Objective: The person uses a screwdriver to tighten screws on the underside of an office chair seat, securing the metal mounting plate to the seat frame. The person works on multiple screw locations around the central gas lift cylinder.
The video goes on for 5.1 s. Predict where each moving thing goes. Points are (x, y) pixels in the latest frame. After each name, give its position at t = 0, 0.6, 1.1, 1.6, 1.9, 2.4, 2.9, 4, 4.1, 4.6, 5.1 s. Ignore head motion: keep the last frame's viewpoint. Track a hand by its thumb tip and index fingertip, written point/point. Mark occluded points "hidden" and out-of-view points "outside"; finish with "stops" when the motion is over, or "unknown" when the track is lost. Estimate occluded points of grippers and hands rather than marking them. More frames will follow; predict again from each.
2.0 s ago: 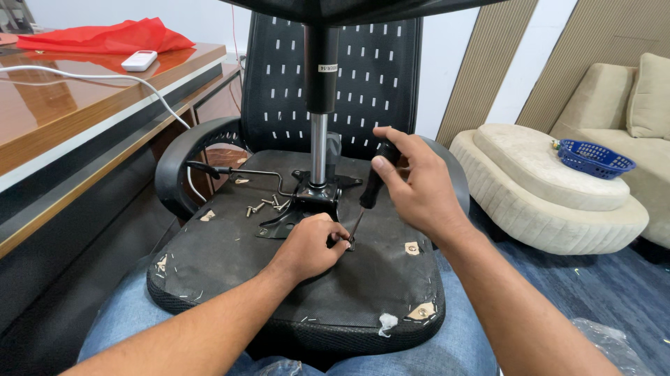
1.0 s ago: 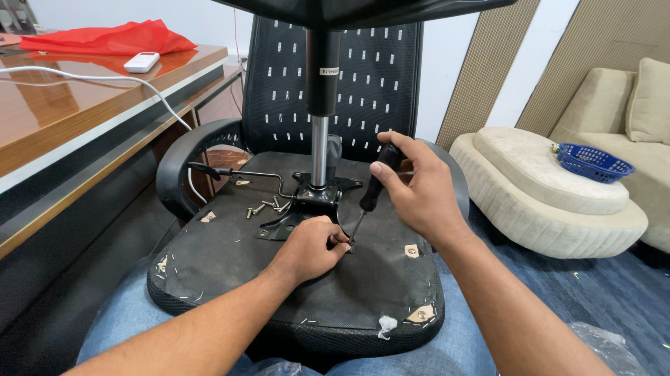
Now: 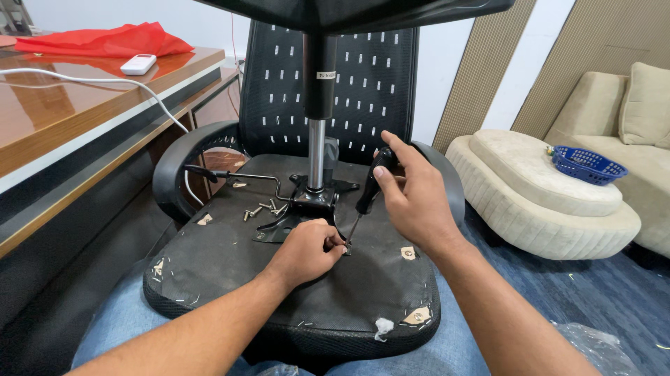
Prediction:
right hand: (379, 169)/(384, 132) (378, 170)/(378, 129) (380, 169)/(377, 133) (382, 167)/(380, 132) (373, 171)/(377, 136) (375, 169)/(373, 143) (369, 174)/(366, 141) (368, 175)/(373, 142) (369, 172)/(375, 143) stops

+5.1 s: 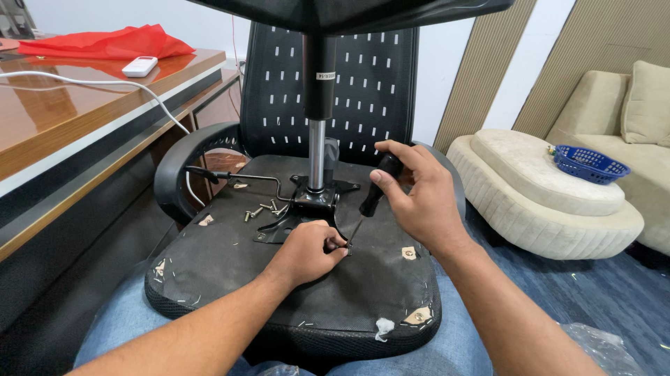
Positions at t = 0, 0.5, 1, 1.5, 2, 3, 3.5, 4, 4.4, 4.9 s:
right hand: (375, 176)/(379, 145) (366, 178)/(363, 143) (372, 179)/(372, 144) (380, 180)/(386, 144) (367, 183)/(372, 145) (375, 178)/(375, 149) (367, 183)/(370, 148) (373, 179)/(371, 143) (376, 168)/(372, 131) (376, 172)/(370, 136)

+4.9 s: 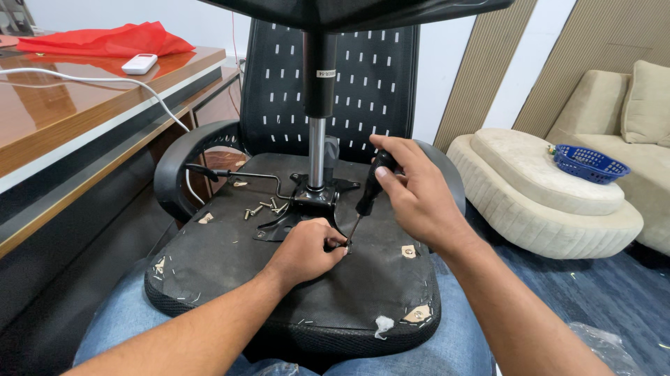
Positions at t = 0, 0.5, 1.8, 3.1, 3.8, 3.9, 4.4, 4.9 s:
right hand: (377, 170)/(371, 134) (376, 169)/(374, 127) (379, 173)/(384, 141) (373, 167)/(372, 131) (363, 178)/(364, 133) (365, 181)/(370, 139) (360, 179)/(358, 146) (362, 175)/(358, 145)

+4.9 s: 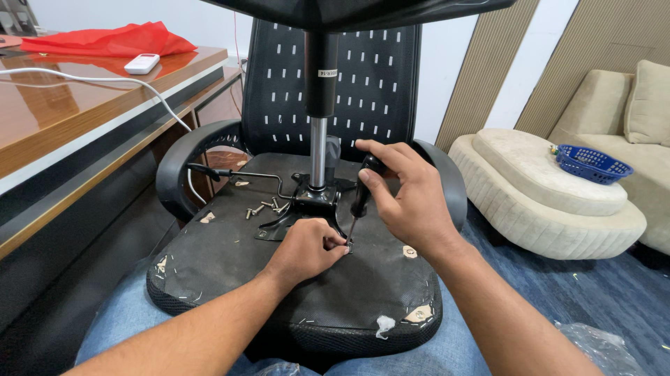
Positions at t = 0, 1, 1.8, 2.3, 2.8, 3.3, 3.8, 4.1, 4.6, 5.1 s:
left hand: (346, 251)/(343, 243) (346, 250)/(343, 242) (345, 252)/(346, 241) (345, 252)/(344, 243) (344, 251)/(345, 242) (348, 249)/(346, 239) (354, 249)/(343, 240) (350, 246)/(351, 232) stops
right hand: (363, 174)/(359, 144) (373, 178)/(368, 134) (375, 175)/(375, 137) (375, 173)/(375, 139) (378, 176)/(379, 140) (368, 175)/(369, 142) (377, 172)/(380, 143) (375, 172)/(369, 136) (372, 172)/(365, 142) (383, 167)/(380, 139)

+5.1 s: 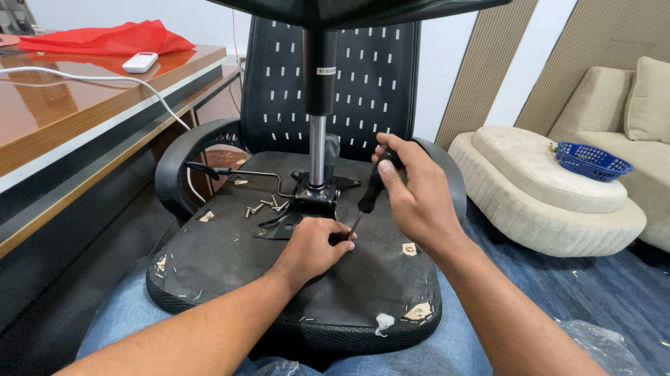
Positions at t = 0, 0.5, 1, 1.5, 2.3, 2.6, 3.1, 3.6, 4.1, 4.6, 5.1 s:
right hand: (383, 164)/(380, 136) (374, 168)/(378, 145) (360, 174)/(368, 142) (367, 174)/(369, 144) (369, 170)/(365, 135) (365, 176)/(366, 147) (373, 174)/(372, 140) (374, 175)/(370, 139) (372, 171)/(367, 136) (371, 169)/(367, 133) (370, 168)/(372, 144)

